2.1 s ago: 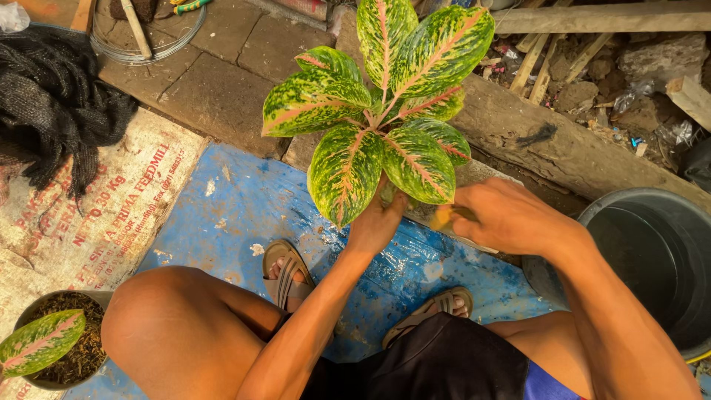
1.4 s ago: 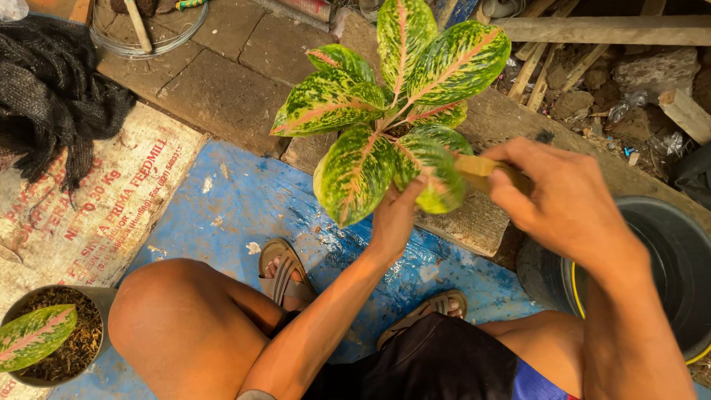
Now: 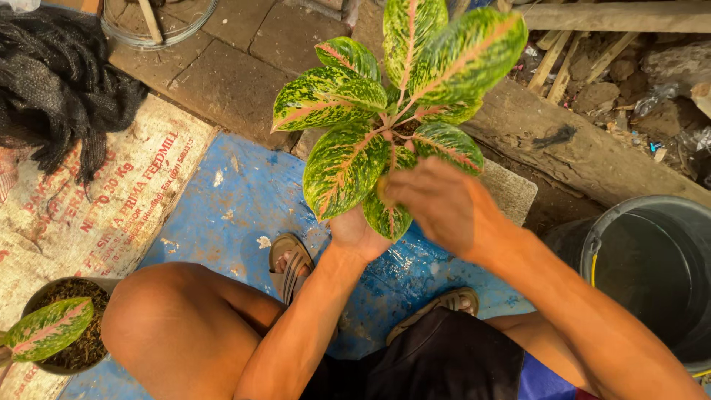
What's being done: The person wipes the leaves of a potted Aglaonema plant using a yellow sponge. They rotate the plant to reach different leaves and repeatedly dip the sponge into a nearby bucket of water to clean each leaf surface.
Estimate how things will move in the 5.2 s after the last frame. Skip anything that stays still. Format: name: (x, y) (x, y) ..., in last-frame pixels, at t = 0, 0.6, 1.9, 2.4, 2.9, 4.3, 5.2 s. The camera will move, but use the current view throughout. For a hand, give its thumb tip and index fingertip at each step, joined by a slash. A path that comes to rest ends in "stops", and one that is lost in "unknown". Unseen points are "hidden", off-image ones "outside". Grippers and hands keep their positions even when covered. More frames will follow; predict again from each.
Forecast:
yellow sponge: (386, 189) (393, 255) (446, 172) (418, 163) (422, 151) (532, 170) (466, 146)
potted Aglaonema plant with green and pink leaves: (391, 127) (390, 130) (392, 121) (396, 121) (394, 124) (389, 127) (408, 121)
left hand: (349, 168)/(391, 156) (350, 161)/(384, 135) (447, 202)/(395, 137) (447, 199)/(388, 140) (382, 167)/(392, 136) (429, 200)/(408, 146) (343, 170)/(377, 165)
right hand: (408, 207)/(388, 194) (419, 267)/(403, 250) (451, 172)/(440, 166) (433, 167)/(428, 153) (434, 151)/(434, 138) (558, 169)/(552, 145) (484, 150)/(472, 124)

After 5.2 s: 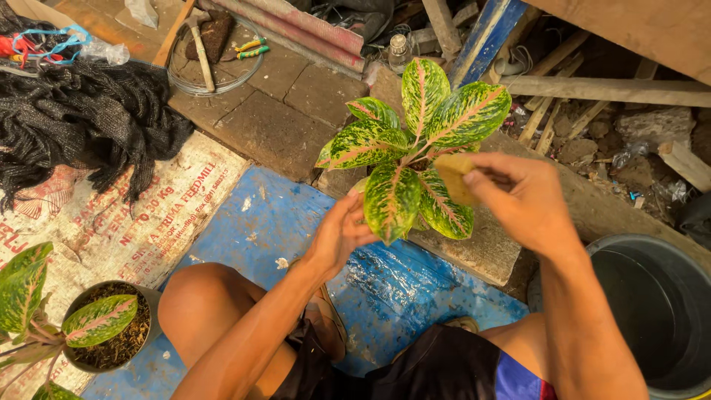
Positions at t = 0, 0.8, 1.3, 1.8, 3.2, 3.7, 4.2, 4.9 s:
yellow sponge: (455, 176) (380, 174) (365, 214) (397, 214) (410, 181) (368, 201) (371, 199) (501, 188)
potted Aglaonema plant with green and pink leaves: (409, 156) (411, 141) (403, 150) (399, 145) (414, 155) (406, 154) (406, 150) (413, 155)
left hand: (352, 193)/(381, 192) (358, 163)/(394, 154) (354, 168)/(388, 152) (345, 166)/(395, 158) (369, 187)/(388, 169) (364, 175)/(385, 165) (363, 177)/(381, 148) (386, 195)/(397, 164)
right hand: (470, 179)/(460, 159) (401, 191)/(388, 172) (386, 233)/(371, 209) (418, 230)/(413, 213) (410, 191)/(412, 176) (380, 212)/(377, 195) (383, 215)/(380, 201) (519, 187)/(510, 170)

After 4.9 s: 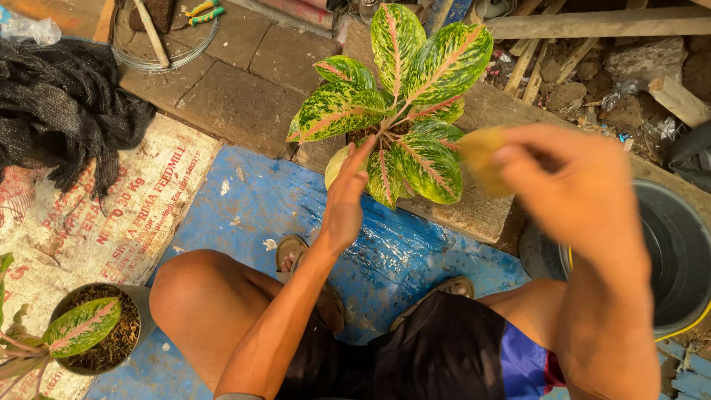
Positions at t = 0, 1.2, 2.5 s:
yellow sponge: (485, 158) (603, 272) hidden
potted Aglaonema plant with green and pink leaves: (386, 127) (386, 127) (350, 165)
left hand: (363, 175)/(371, 139) (283, 243)/(284, 225) (157, 378)/(164, 370)
right hand: (505, 153)/(494, 135) (541, 218)/(534, 211) (407, 159)/(396, 151)

